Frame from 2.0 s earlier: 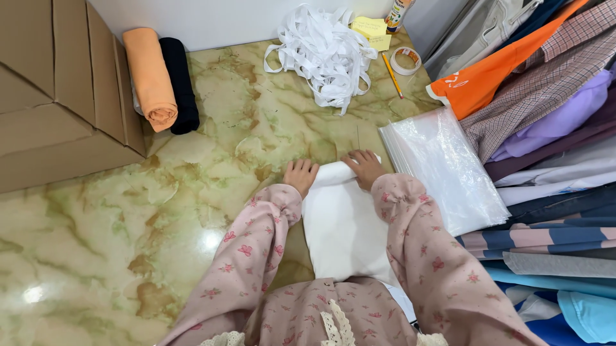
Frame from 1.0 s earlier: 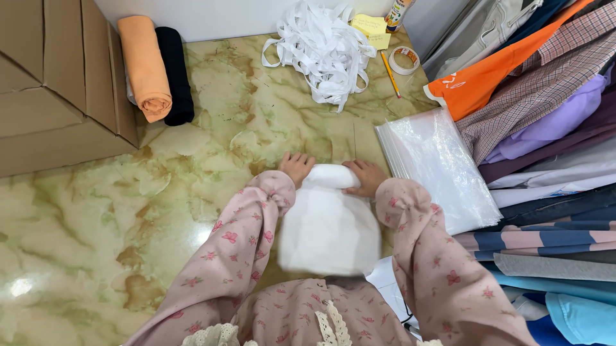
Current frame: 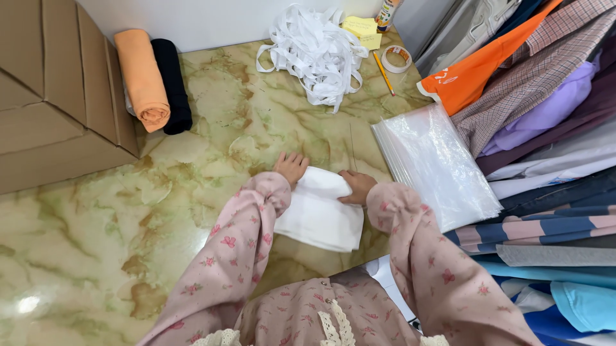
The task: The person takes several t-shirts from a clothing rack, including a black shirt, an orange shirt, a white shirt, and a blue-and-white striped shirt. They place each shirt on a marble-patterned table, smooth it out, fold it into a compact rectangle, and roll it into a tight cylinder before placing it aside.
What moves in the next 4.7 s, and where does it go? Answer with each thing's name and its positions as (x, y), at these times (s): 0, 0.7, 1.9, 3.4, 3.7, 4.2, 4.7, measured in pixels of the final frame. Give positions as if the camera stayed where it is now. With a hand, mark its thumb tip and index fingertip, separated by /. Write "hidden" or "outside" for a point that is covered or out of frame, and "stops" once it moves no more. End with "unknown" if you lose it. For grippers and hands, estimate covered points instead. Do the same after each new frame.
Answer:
white t-shirt: (321, 209) (308, 203) (270, 168) (196, 74) (200, 78) stops
left hand: (297, 171)/(303, 164) (295, 191)/(299, 163) (289, 172)/(283, 178) (219, 109)/(219, 94) (252, 150)/(247, 137) (257, 174)/(248, 160) (359, 173)/(362, 172)
right hand: (339, 201)/(337, 176) (325, 209)/(319, 181) (287, 181)/(288, 163) (270, 157)/(262, 141) (287, 158)/(283, 145) (342, 194)/(340, 183) (567, 280)/(558, 261)

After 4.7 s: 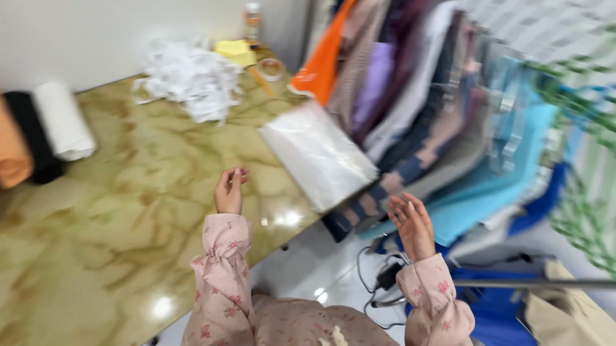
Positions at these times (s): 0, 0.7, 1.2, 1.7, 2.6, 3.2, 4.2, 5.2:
blue-and-white striped shirt: (534, 210) (534, 210) (505, 221) (513, 279) outside (521, 334) (499, 309) (474, 290)
left hand: (238, 169)/(241, 167) (452, 219)/(460, 222) (527, 259)/(534, 265) (574, 235)/(565, 200) (541, 289)/(550, 272) (521, 286)/(496, 272) (436, 246)/(425, 236) (396, 219)/(384, 218)
right hand: (411, 206)/(405, 195) (538, 258)/(537, 249) (509, 207)/(516, 205) (537, 261)/(532, 256) (552, 292)/(556, 286) (565, 305)/(567, 303) (608, 293)/(609, 291) (573, 299)/(565, 303)

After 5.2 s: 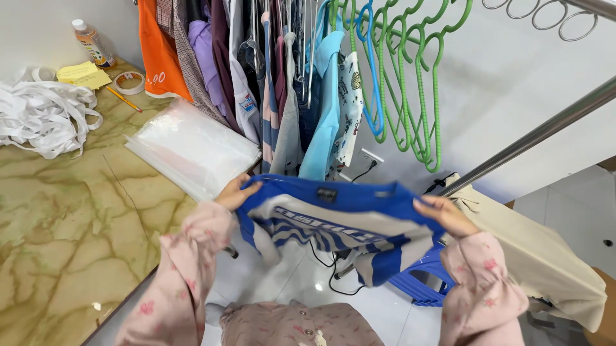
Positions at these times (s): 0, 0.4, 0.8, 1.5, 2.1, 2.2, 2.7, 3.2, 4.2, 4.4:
blue-and-white striped shirt: (335, 223) (333, 231) (326, 232) (314, 231) (316, 247) (323, 246) (349, 232) (319, 216) (142, 267) (100, 254)
left hand: (263, 185)/(256, 188) (333, 182)/(321, 184) (287, 189)/(286, 181) (319, 211)/(305, 214) (326, 205)/(335, 215) (325, 201)/(332, 202) (332, 217)/(330, 198) (331, 196)/(321, 184) (82, 266)/(77, 255) (26, 255)/(21, 243)
right hand: (408, 199)/(405, 205) (341, 186)/(338, 186) (376, 202)/(373, 205) (318, 216)/(317, 213) (319, 232)/(321, 218) (327, 226)/(326, 209) (380, 226)/(368, 204) (357, 195)/(355, 185) (170, 195)/(160, 189) (105, 194)/(99, 187)

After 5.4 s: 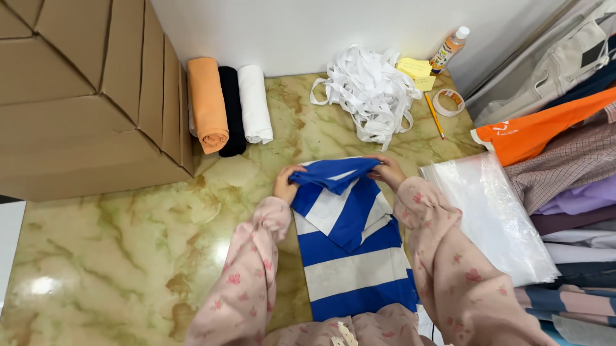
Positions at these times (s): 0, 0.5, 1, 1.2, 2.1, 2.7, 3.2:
blue-and-white striped shirt: (350, 240) (341, 239) (338, 246) (338, 248) (337, 249) (336, 245) (347, 248)
left hand: (300, 181)/(306, 168) (280, 195)/(287, 188) (297, 206)/(293, 180) (294, 195)/(297, 184) (302, 216)/(294, 191) (307, 199)/(304, 201) (317, 225)/(307, 193)
right hand: (370, 168)/(364, 154) (371, 180)/(358, 175) (345, 199)/(334, 173) (346, 189)/(342, 178) (349, 204)/(338, 183) (350, 194)/(347, 190) (366, 216)/(349, 189)

